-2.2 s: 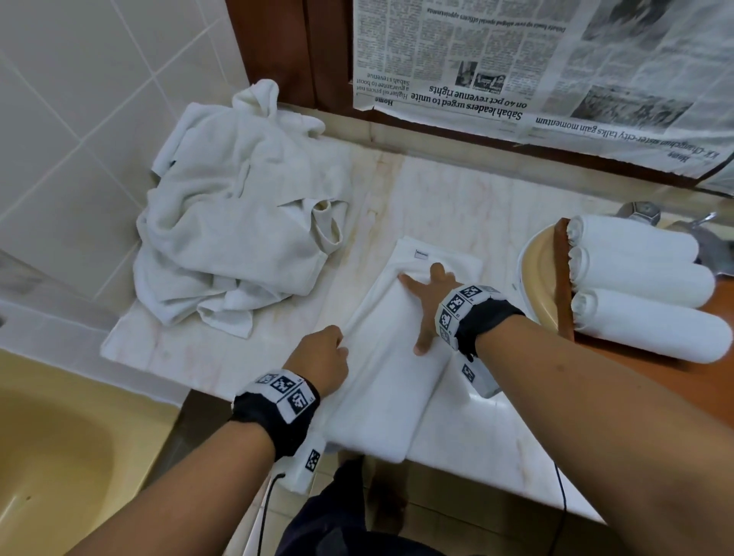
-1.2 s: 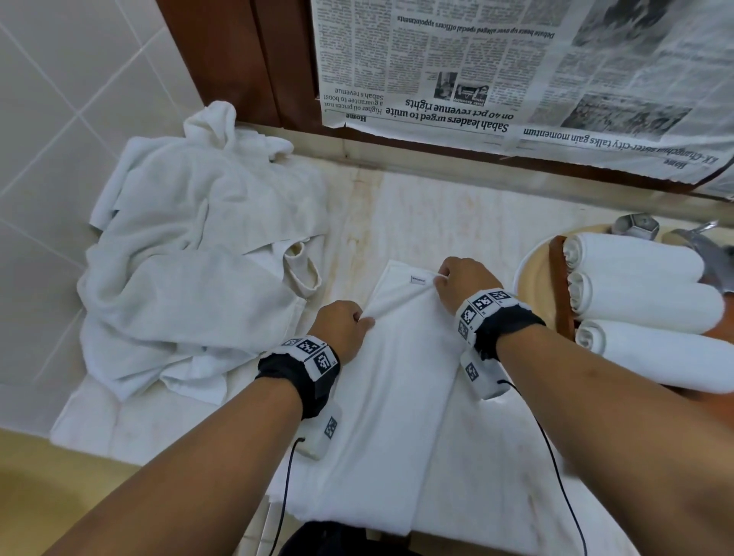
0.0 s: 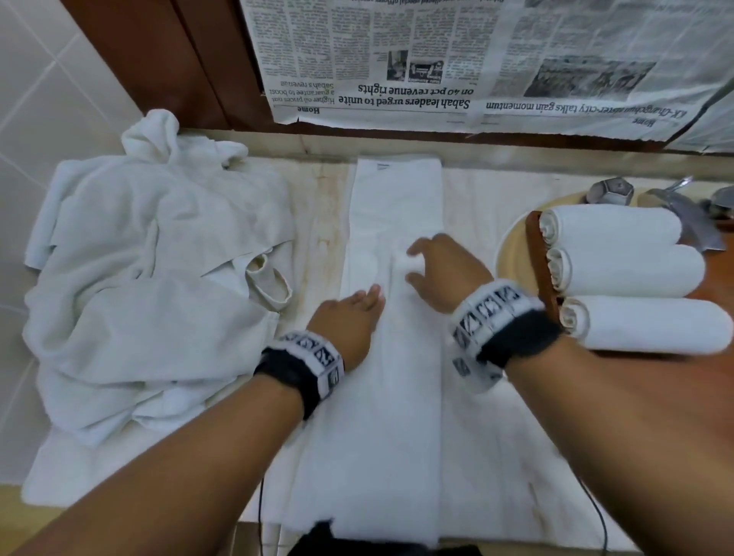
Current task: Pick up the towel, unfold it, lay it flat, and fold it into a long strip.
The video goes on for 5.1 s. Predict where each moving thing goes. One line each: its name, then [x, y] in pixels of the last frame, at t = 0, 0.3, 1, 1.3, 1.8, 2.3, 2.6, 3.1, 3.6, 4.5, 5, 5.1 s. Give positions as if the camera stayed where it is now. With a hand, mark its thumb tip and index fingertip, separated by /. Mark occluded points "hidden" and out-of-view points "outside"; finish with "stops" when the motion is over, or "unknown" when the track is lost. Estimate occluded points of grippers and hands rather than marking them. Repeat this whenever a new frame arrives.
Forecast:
white hand towel: [384, 350] [386, 355] [400, 356] [401, 356] [402, 356] [397, 356] [397, 356] [400, 367] [407, 395] [397, 452] outside outside
left hand: [360, 319]/[383, 287] [371, 281]/[382, 260] [378, 342]/[352, 352] [371, 345]/[359, 357] [377, 348]/[364, 350] [354, 337]/[348, 333] [364, 350]/[349, 335] [353, 448]/[353, 432] [350, 530]/outside outside/[316, 553] outside outside
right hand: [407, 276]/[408, 254] [418, 371]/[415, 340] [428, 383]/[420, 346] [433, 391]/[418, 354] [432, 394]/[417, 350] [437, 394]/[417, 354] [435, 394]/[418, 354] [447, 431]/[448, 394] [471, 535]/[478, 528] outside outside outside

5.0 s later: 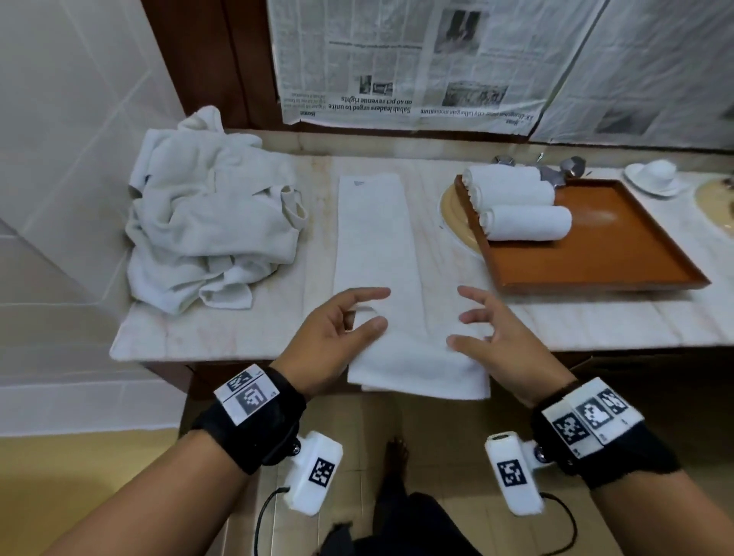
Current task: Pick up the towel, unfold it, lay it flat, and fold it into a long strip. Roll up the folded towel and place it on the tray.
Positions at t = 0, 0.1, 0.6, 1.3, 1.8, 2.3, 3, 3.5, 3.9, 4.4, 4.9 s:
white hand towel: [384, 292] [393, 268] [383, 241] [380, 272] [379, 245] [373, 259] [369, 245] [370, 232] [380, 250] [386, 276] [384, 272]
left hand: [382, 318]/[386, 292] [381, 275]/[383, 248] [345, 211]/[328, 213] [361, 241]/[343, 209] [361, 183]/[356, 187] [348, 210]/[340, 206] [348, 203]/[329, 183] [368, 281]/[367, 270] [380, 327]/[379, 307] [365, 366]/[369, 333] [364, 340]/[358, 341]
right hand: [447, 333]/[456, 285] [458, 283]/[463, 240] [399, 205]/[414, 194] [400, 238]/[418, 219] [403, 188]/[407, 192] [394, 213]/[399, 212] [395, 212]/[398, 204] [398, 269]/[395, 268] [408, 323]/[400, 303] [421, 358]/[409, 339] [420, 329]/[420, 333]

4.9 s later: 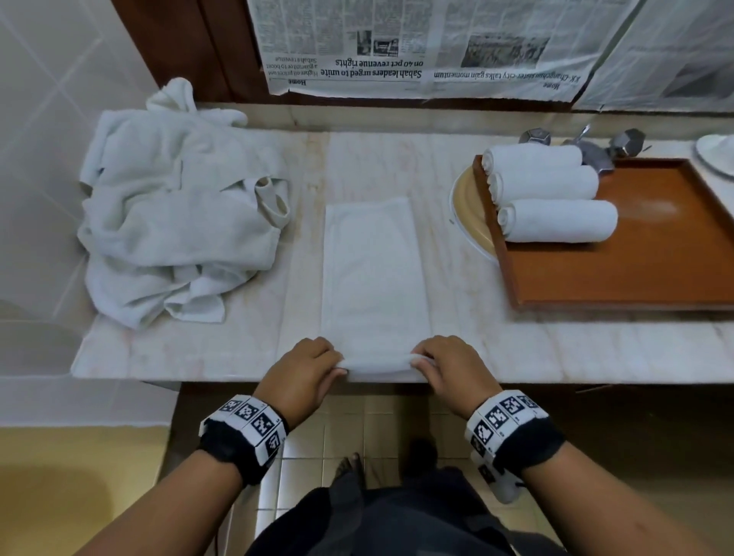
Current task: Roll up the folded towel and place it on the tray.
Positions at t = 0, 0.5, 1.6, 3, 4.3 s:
white hand towel: [373, 287] [370, 291] [371, 295] [368, 296] [363, 309]
left hand: [344, 369]/[339, 367] [338, 350]/[334, 349] [341, 340]/[333, 346] [338, 324]/[333, 331] [375, 356]/[348, 337]
right hand: [411, 358]/[412, 361] [407, 388]/[402, 363] [400, 375]/[403, 355] [402, 328]/[403, 336] [393, 366]/[385, 331]

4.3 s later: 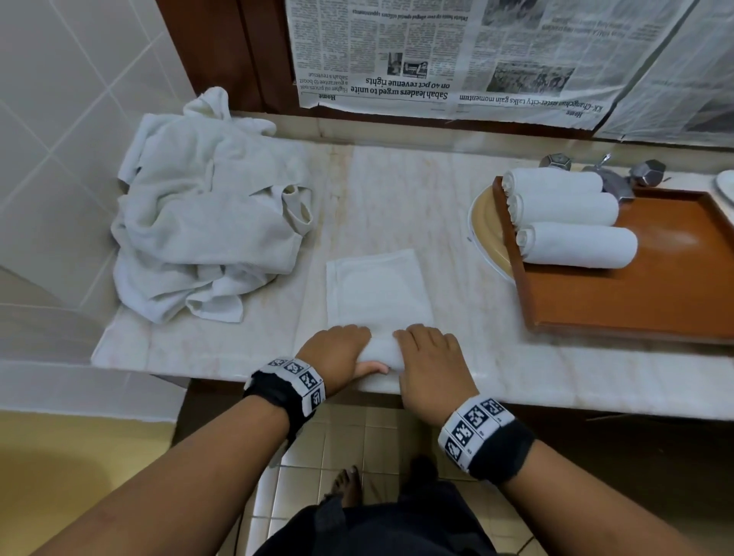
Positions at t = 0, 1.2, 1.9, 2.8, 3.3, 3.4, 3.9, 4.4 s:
white hand towel: [380, 319] [386, 337] [381, 333] [384, 324] [379, 321] [378, 318] [375, 300] [595, 234]
left hand: [389, 367]/[362, 346] [395, 379]/[364, 341] [386, 367]/[365, 339] [379, 385]/[363, 331] [378, 359]/[366, 314] [371, 359]/[362, 311] [384, 291]/[383, 301] [573, 225]/[554, 216]
right hand: [406, 378]/[400, 343] [385, 375]/[404, 336] [413, 377]/[405, 334] [386, 335]/[399, 324] [392, 348]/[394, 307] [390, 343]/[394, 304] [394, 339]/[399, 316] [572, 313]/[538, 244]

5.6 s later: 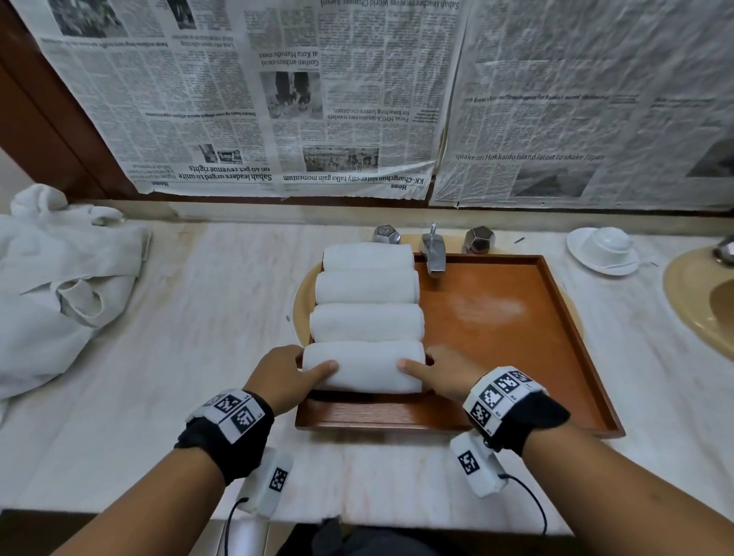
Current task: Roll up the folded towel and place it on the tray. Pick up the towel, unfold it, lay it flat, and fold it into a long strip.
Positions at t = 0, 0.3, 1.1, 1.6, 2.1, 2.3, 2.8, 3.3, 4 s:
white hand towel: [365, 367] [362, 369] [304, 375] stops
white hand towel: hidden hidden hidden hidden hidden [10, 318] outside outside [25, 289]
left hand: [334, 360]/[315, 368] [337, 364]/[325, 359] [159, 347]/[149, 325] outside outside outside outside outside outside
right hand: [395, 361]/[409, 373] [403, 376]/[413, 370] [178, 357]/[202, 338] [85, 286]/[84, 258] outside [55, 302]/[55, 277] outside [30, 320]/[51, 272] [53, 259]/[55, 252]

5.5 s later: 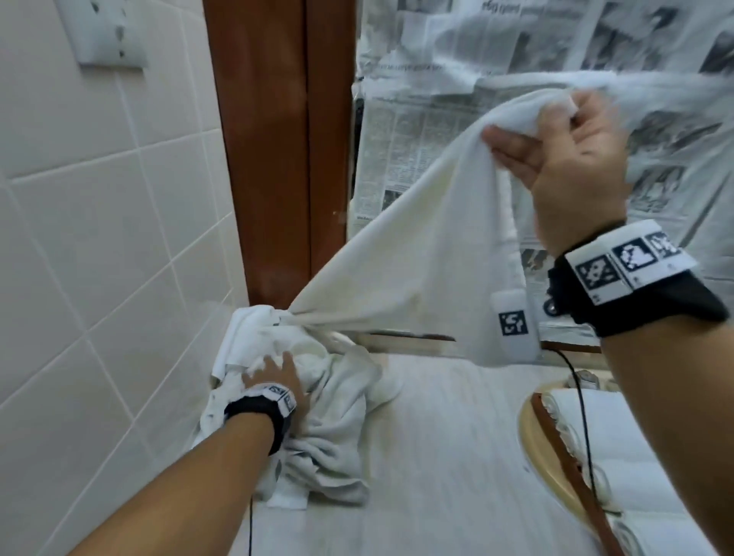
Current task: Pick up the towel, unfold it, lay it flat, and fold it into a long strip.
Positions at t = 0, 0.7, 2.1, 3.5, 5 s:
white hand towel: [436, 252] [732, 325] outside [557, 441] [450, 493]
left hand: [321, 380]/[292, 340] outside outside [509, 528]/[459, 503] [351, 407]/[342, 408]
right hand: [559, 99]/[545, 106] outside outside [683, 540]/[701, 515] [448, 446]/[456, 420]

